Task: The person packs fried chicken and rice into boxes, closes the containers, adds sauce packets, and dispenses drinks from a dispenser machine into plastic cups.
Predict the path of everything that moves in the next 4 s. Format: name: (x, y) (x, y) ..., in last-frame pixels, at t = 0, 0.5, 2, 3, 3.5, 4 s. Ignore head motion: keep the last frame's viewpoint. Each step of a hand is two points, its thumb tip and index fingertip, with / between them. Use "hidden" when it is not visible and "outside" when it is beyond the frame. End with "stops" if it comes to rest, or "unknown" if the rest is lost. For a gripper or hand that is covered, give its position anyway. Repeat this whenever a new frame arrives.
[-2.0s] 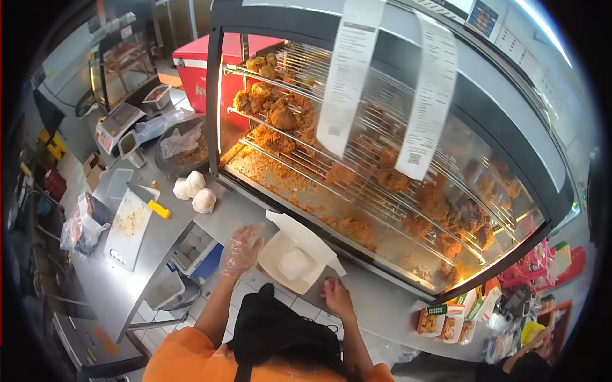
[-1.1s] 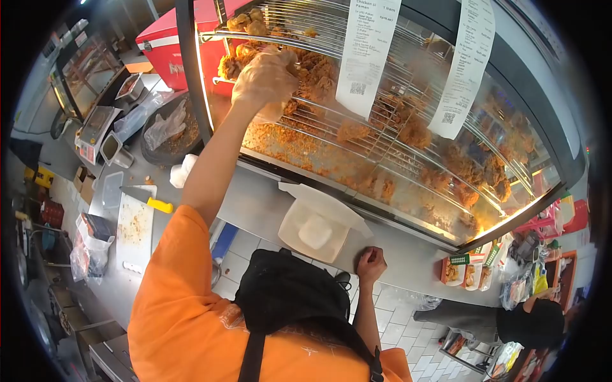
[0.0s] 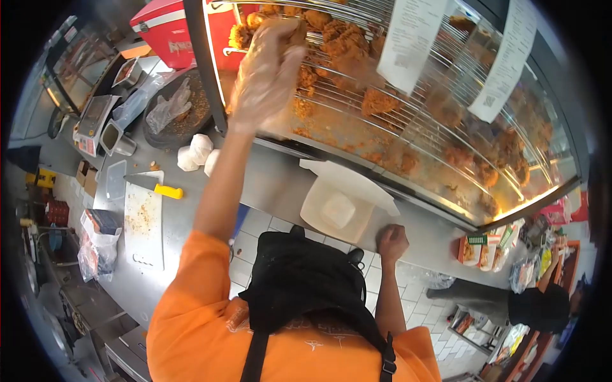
large dark fried chicken piece: (290, 38) (303, 38) stops
small golden fried chicken piece: (378, 101) (378, 101) (319, 207) (316, 202) stops
left hand: (299, 49)/(297, 24) (386, 108)/(392, 98) (365, 165)/(370, 151) (366, 93)/(368, 91) (366, 88)/(363, 74) (375, 95)/(371, 79)

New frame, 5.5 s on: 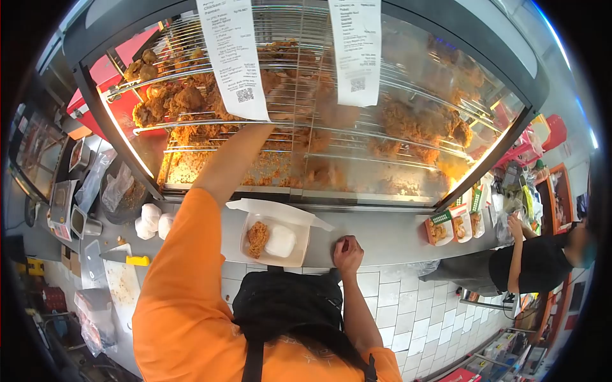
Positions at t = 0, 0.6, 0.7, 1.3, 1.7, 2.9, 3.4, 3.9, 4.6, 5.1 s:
white paper takeaway box: (276, 236) (276, 236) (276, 236) (276, 236) (276, 236) (278, 232) (260, 231) (262, 234) (249, 240) (251, 239)
brown fried chicken piece: hidden hidden (331, 88) (244, 139) (281, 251) (303, 236) (293, 231) (298, 235) (276, 230) (335, 247)
left hand: (286, 117)/(281, 103) (302, 116)/(299, 101) (308, 112)/(305, 98) (260, 155)/(259, 131) (288, 264)/(280, 236) (285, 259)/(293, 223) (273, 241)/(276, 219) (296, 250)/(293, 230) (273, 241)/(268, 229) (227, 246)/(222, 240)
right hand: (343, 239)/(344, 241) (343, 240)/(345, 241) (345, 239)/(346, 240) (343, 239)/(345, 240) (343, 238)/(344, 240) (310, 253)/(312, 240) (321, 256)/(317, 246) (307, 248)/(308, 237) (293, 236)/(290, 230) (285, 233)/(285, 230)

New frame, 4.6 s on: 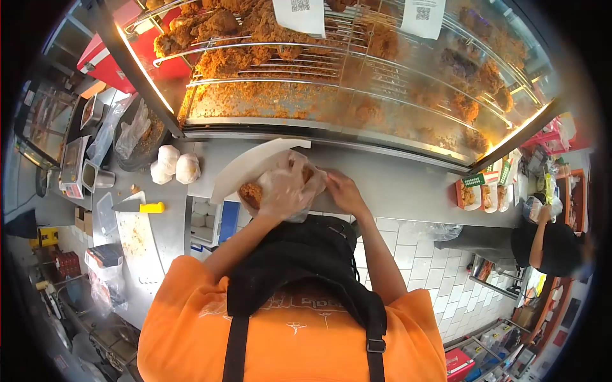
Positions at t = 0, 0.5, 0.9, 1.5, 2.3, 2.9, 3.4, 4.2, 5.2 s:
white paper takeaway box: (277, 180) (279, 180) (312, 192) (349, 184) (349, 182) (350, 177) (345, 177) (390, 183) (390, 183)
brown fried chicken piece: (304, 174) (365, 197) (365, 197) (365, 197) (365, 197) (365, 197) (365, 197) hidden hidden
left hand: (306, 180)/(300, 167) (251, 187)/(245, 181) (274, 186)/(277, 184) (318, 179)/(314, 167) (337, 177)/(316, 162) (340, 176)/(324, 161) (334, 172)/(317, 161) (517, 173)/(501, 141) (505, 317)/(508, 302)
right hand: (325, 178)/(322, 171) (317, 175)/(316, 172) (346, 201)/(348, 201) (379, 198)/(377, 202) (373, 185)/(385, 190) (367, 201)/(382, 189) (461, 260)/(458, 255) (499, 245)/(500, 237) (498, 336)/(499, 333)

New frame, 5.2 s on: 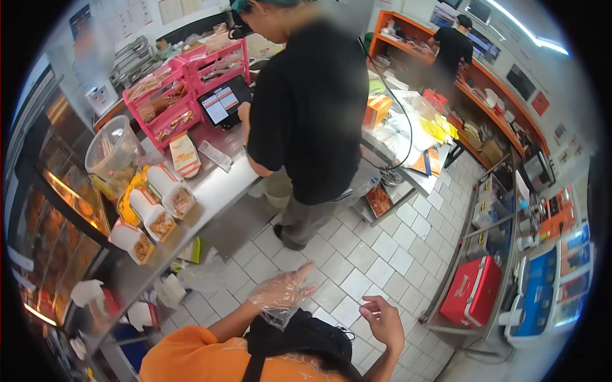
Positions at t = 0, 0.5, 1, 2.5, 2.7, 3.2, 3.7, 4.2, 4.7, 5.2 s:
green and orange sauce bag: hidden hidden hidden (421, 55) (453, 94) (468, 121) (466, 116) (464, 115) (455, 100) (447, 100)
bunch of small sauce packets: hidden hidden hidden hidden hidden hidden (470, 105) (468, 102) (459, 99) (450, 95)
left hand: (316, 289)/(309, 263) (416, 229)/(407, 219) (444, 175)/(433, 172) (447, 148)/(438, 154) (441, 119)/(434, 118) (447, 124)/(445, 126) (451, 124)/(448, 120) (447, 124)/(444, 120) (435, 112)/(432, 110) (426, 112)/(428, 107)
right hand: (360, 309)/(365, 299) (447, 222)/(445, 217) (461, 181)/(459, 182) (414, 66)/(411, 66) (450, 104)/(448, 103) (461, 131)/(458, 129) (470, 105)/(468, 101) (467, 96)/(462, 96) (449, 113)/(448, 112) (448, 92)/(448, 94)

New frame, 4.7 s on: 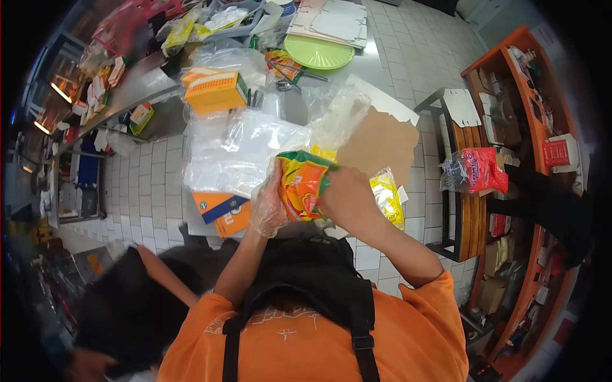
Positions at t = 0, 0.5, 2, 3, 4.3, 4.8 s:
green and orange sauce bag: (304, 185) (282, 164) (91, 138) hidden hidden hidden
bunch of small sauce packets: (334, 200) (314, 160) (152, 269) (67, 177) (72, 126) (72, 126)
left hand: (274, 162)/(298, 155) (264, 147)/(292, 143) (118, 272)/(120, 265) (59, 183)/(59, 183) (64, 131)/(65, 129) (58, 136)/(57, 134)
right hand: (321, 198)/(327, 191) (326, 149)/(332, 154) (149, 254)/(152, 264) (66, 171)/(67, 177) (74, 122)/(77, 118) (40, 126)/(40, 119)

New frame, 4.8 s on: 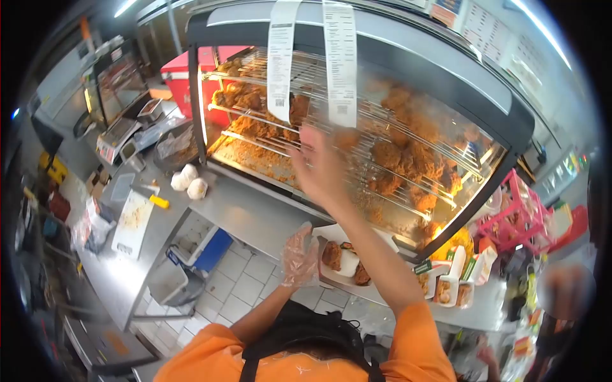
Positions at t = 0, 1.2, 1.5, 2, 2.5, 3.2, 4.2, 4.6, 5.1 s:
long printed paper receipt: (280, 62) (260, 218) (260, 217) (267, 218) (271, 222) (272, 228) (339, 256) (379, 259) (401, 240)
long printed paper receipt: (340, 63) (340, 63) (340, 63) (340, 63) (340, 63) (425, 145) (467, 295) hidden hidden
left hand: (315, 243)/(309, 229) (270, 249)/(265, 217) (271, 252)/(264, 216) (265, 254)/(270, 221) (267, 228)/(260, 223) (269, 225)/(260, 223) (331, 248)/(333, 238) (366, 245)/(370, 236) (329, 250)/(334, 245)
right hand: (296, 147)/(311, 129) (272, 243)/(272, 243) (276, 241)/(276, 241) (277, 235)/(284, 231) (334, 129)/(363, 125) (427, 169)/(428, 166) (448, 298)/(450, 299) (381, 255)/(383, 251) (417, 255)/(418, 249)

